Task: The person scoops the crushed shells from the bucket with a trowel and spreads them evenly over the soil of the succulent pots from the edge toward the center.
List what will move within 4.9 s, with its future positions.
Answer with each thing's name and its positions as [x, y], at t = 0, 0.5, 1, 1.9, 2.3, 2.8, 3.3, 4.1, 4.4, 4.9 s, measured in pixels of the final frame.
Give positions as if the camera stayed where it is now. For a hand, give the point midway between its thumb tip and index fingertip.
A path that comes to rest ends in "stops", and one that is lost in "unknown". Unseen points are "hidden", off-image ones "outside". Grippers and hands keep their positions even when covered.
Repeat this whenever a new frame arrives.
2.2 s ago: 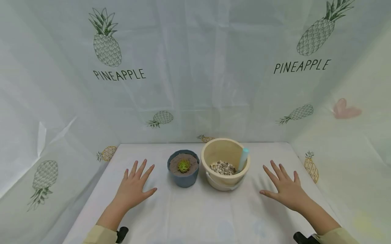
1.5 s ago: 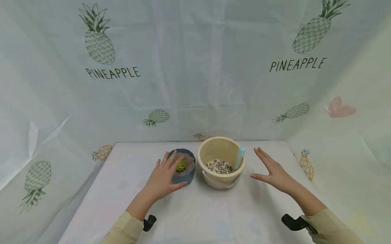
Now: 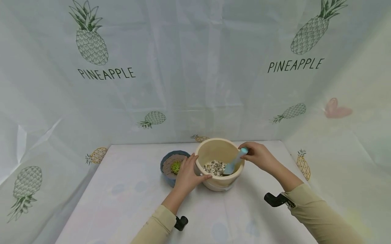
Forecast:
light blue trowel: [235, 161] [233, 159] [231, 161] [226, 162] [223, 163] [223, 163] [222, 163] [223, 162] [225, 161] [227, 157]
right hand: [242, 156] [242, 157] [240, 160] [235, 161] [231, 161] [231, 160] [232, 159] [239, 158] [242, 157] [246, 153]

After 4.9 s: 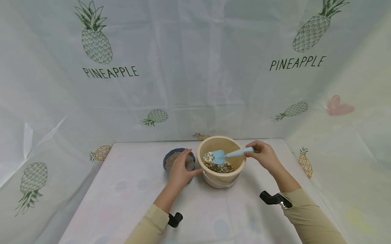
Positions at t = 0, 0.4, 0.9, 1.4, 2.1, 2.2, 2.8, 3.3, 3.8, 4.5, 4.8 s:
light blue trowel: [229, 155] [225, 148] [207, 150] [193, 155] [184, 157] [182, 156] [181, 155] [182, 154] [183, 153] [183, 151] [187, 147]
left hand: [198, 160] [188, 158] [173, 163] [169, 170] stops
right hand: [248, 151] [245, 143] [227, 144] [209, 149] [195, 149] [193, 148] [189, 146] [188, 145] [189, 144] [189, 144] [195, 140]

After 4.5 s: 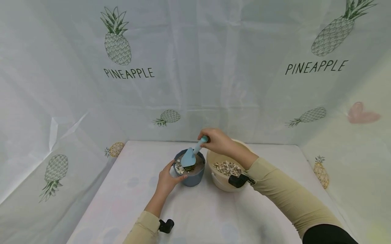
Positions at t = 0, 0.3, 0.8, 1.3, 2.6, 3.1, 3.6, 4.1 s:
light blue trowel: [194, 152] [198, 147] [226, 145] [244, 153] [235, 163] [232, 163] [232, 165] [234, 163]
left hand: [180, 169] [181, 167] [206, 169] [217, 170] stops
right hand: [200, 145] [206, 142] [240, 141] [252, 152] [241, 163] [238, 162] [241, 164] [249, 160]

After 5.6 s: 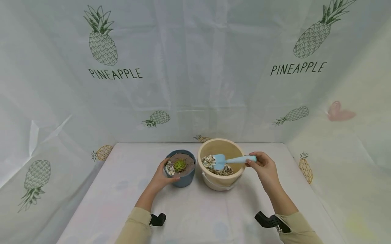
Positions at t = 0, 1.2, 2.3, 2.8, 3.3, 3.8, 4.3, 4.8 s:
light blue trowel: [229, 161] [212, 158] [191, 164] [187, 164] [183, 162] stops
left hand: [174, 169] [173, 173] [168, 180] [169, 177] stops
right hand: [250, 158] [233, 154] [209, 156] [203, 156] [195, 153] [192, 153] [189, 151] [189, 150]

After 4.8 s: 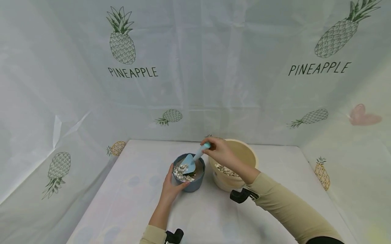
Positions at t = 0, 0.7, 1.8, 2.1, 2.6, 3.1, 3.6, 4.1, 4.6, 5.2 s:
light blue trowel: [195, 159] [194, 157] [215, 153] [233, 149] [239, 158] [237, 161] [233, 162] [233, 165] [236, 165] [239, 163]
right hand: [202, 149] [200, 152] [228, 150] [248, 147] [249, 156] [245, 160] [241, 163] [243, 164] [251, 164] [258, 162]

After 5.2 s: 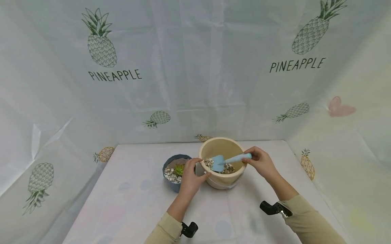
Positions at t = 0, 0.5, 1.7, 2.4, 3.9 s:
light blue trowel: [228, 161] [231, 158] [207, 155] [191, 158] [182, 159]
left hand: [208, 168] [195, 163] [167, 173] stops
right hand: [246, 158] [251, 154] [227, 149] [207, 151] [191, 150]

